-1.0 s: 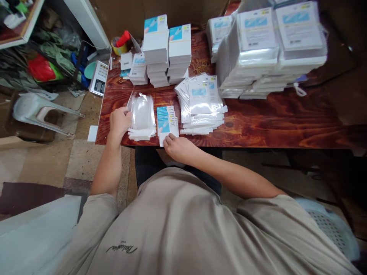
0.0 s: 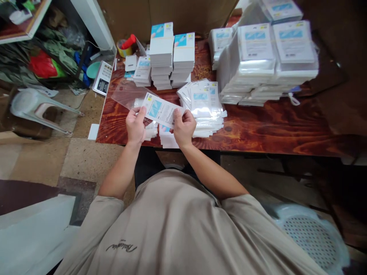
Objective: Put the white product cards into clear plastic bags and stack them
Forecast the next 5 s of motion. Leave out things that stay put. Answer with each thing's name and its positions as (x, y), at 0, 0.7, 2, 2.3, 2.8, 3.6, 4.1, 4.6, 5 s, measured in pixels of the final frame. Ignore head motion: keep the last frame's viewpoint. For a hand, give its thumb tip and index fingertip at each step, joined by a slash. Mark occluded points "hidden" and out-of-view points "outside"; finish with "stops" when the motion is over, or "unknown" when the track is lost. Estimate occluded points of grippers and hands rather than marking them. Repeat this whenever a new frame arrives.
white product card: (162, 111) (156, 104) (208, 98) (208, 98) (208, 98) (208, 98) hidden hidden hidden
clear plastic bag: (130, 98) (158, 107) (208, 102) (208, 102) (208, 102) (208, 102) hidden hidden hidden
white product card: (169, 138) (169, 138) (166, 131) (171, 119) (163, 115) (163, 109) (209, 99) stops
clear plastic bag: hidden hidden (136, 101) (134, 100) (127, 106) (163, 113) (209, 102) stops
white product card: hidden hidden hidden (170, 137) (170, 137) (170, 129) (170, 125) (175, 121) (168, 116)
clear plastic bag: hidden hidden hidden hidden hidden hidden (145, 114) (130, 93) (136, 98)
left hand: (145, 106)/(142, 109) (165, 123)/(162, 119) (140, 106)/(141, 109) (146, 107)/(147, 110) (143, 110)/(142, 112) (166, 118)/(164, 121) (140, 117)/(135, 119) (135, 102)/(135, 107) (147, 110)/(149, 114)
right hand: (179, 108)/(177, 117) (164, 118)/(172, 107) (183, 125)/(182, 132) (188, 119)/(183, 126) (180, 122)/(178, 132) (175, 112)/(178, 105) (169, 139)/(170, 129) (185, 125)/(181, 126) (185, 115)/(181, 120)

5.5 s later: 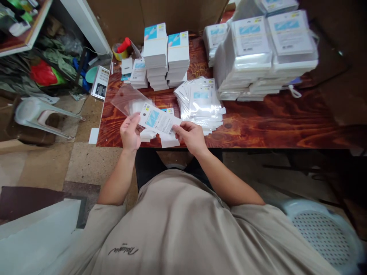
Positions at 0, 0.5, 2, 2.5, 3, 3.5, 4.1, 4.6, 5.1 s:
white product card: (160, 121) (148, 111) (202, 96) (202, 96) (202, 96) (202, 96) hidden hidden hidden
clear plastic bag: (132, 103) (145, 110) (202, 100) (202, 100) (202, 100) (202, 100) hidden hidden hidden
white product card: (170, 141) hidden (168, 127) (168, 122) (158, 122) (157, 112) (203, 96) stops
clear plastic bag: hidden hidden (130, 100) (135, 104) (130, 105) (158, 115) (204, 100) stops
clear plastic bag: hidden hidden hidden hidden hidden hidden (142, 117) (137, 108) (136, 103)
left hand: (139, 113)/(139, 113) (150, 116)/(150, 115) (136, 111)/(133, 111) (149, 113)/(144, 115) (145, 111)/(144, 113) (160, 117)/(158, 118) (139, 119)/(134, 121) (130, 111)/(131, 114) (142, 108)/(140, 116)
right hand: (171, 126)/(176, 132) (162, 122)/(170, 127) (173, 132)/(170, 132) (181, 118)/(181, 126) (171, 128)/(179, 132) (171, 116)/(175, 108) (166, 143)/(168, 136) (171, 142)/(170, 143) (179, 120)/(179, 128)

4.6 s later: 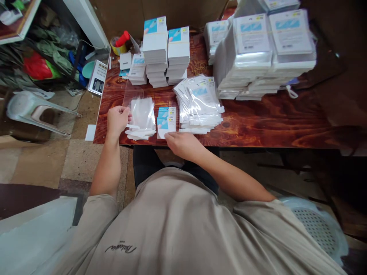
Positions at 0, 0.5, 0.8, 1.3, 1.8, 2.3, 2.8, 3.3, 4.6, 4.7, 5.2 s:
white product card: (167, 124) (164, 121) (158, 116) (147, 111) (189, 93) (204, 95) (204, 95) (204, 95) hidden hidden hidden
clear plastic bag: (135, 105) (134, 100) (128, 99) (145, 110) (190, 97) (204, 98) (204, 98) (204, 98) hidden hidden hidden
white product card: hidden hidden hidden hidden (167, 123) (168, 123) (179, 113) (155, 119) (200, 96) stops
clear plastic bag: hidden hidden hidden hidden (143, 116) (140, 113) (125, 99) (122, 101) (200, 100) stops
clear plastic bag: hidden hidden hidden hidden hidden hidden hidden hidden (142, 114) (141, 114) (132, 103)
left hand: (129, 108)/(129, 111) (141, 105)/(139, 113) (148, 112)/(146, 111) (158, 116)/(156, 115) (148, 111)/(138, 109) (133, 111)/(132, 116) (126, 99)/(128, 105) (130, 106)/(134, 110) (141, 117)/(130, 113) (139, 117)/(131, 115) (132, 109)/(126, 110)
right hand: (170, 141)/(168, 141) (178, 118)/(178, 127) (175, 122)/(174, 131) (163, 122)/(169, 127) (201, 100)/(203, 93) (162, 146)/(165, 140) (192, 118)/(187, 118) (172, 120)/(172, 125) (206, 98)/(214, 91) (198, 103)/(203, 96) (168, 139)/(165, 139)

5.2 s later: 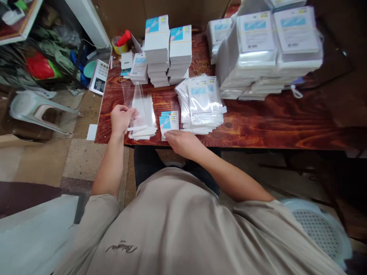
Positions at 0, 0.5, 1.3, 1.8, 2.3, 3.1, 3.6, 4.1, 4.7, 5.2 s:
white product card: (170, 125) (168, 119) (149, 112) (204, 95) stops
clear plastic bag: (134, 102) (136, 102) (148, 112) (203, 99) stops
white product card: (165, 128) (165, 128) (165, 128) (165, 128) (170, 131) (168, 116) (175, 122) (154, 112) (169, 136) (164, 123)
clear plastic bag: hidden hidden hidden (142, 113) (137, 102) (138, 99) (136, 104) (147, 116) (136, 114) (131, 106)
left hand: (133, 108)/(127, 109) (145, 108)/(141, 109) (162, 119)/(159, 116) (142, 116)/(131, 111) (132, 110)/(132, 111) (145, 107)/(143, 112) (141, 105)/(139, 110) (160, 120)/(155, 115) (139, 110)/(141, 114) (143, 114)/(144, 115)
right hand: (170, 139)/(167, 139) (185, 115)/(181, 124) (165, 118)/(172, 120) (215, 100)/(223, 96) (168, 147)/(166, 146) (187, 116)/(189, 125) (196, 117)/(198, 123) (177, 113)/(173, 119) (184, 125)/(186, 131) (182, 122)/(180, 127)

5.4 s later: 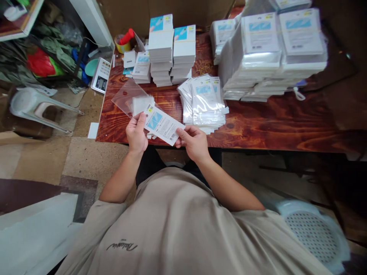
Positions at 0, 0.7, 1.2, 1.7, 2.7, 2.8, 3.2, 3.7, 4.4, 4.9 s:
white product card: (163, 125) (160, 126) outside hidden hidden hidden hidden hidden hidden hidden
clear plastic bag: (132, 102) (124, 102) (114, 110) (113, 109) (113, 112) (112, 113) (104, 116) (101, 119) (119, 116) (138, 114)
clear plastic bag: hidden hidden hidden (124, 33) (129, 39) (128, 37) (139, 43) (142, 114) (151, 103) (151, 103)
left hand: (145, 113)/(145, 114) (135, 113)/(136, 114) (124, 115)/(127, 118) (120, 114)/(122, 117) (119, 119)/(122, 121) (118, 119)/(122, 121) (108, 121)/(113, 123) (104, 122)/(108, 124) (123, 122)/(117, 115) (133, 114)/(142, 121)
right hand: (177, 128)/(180, 133) (172, 129)/(177, 133) outside unknown

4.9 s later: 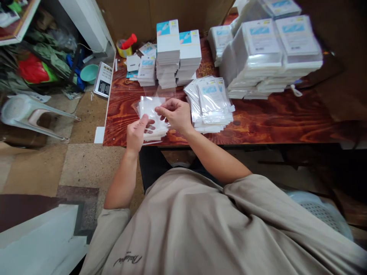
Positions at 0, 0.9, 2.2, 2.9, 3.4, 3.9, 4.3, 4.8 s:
clear plastic bag: (167, 103) (157, 108) (150, 113) hidden hidden hidden hidden hidden
bunch of clear plastic bags: (153, 122) (153, 122) (153, 122) (149, 113) (141, 106) (145, 113) (138, 113) (138, 113)
left hand: (146, 115)/(153, 122) (152, 116)/(153, 120) (150, 120)/(144, 114) (141, 116)/(143, 113) (145, 108)/(144, 117) (144, 109)/(142, 118) (138, 113)/(138, 117) (139, 117)/(139, 117)
right hand: (153, 106)/(161, 110) (160, 107)/(164, 116) (156, 118)/(160, 117) (160, 117)/(159, 112) (141, 123)/(139, 114) (146, 119)/(149, 111) (140, 126)/(144, 120) (139, 124)/(141, 122)

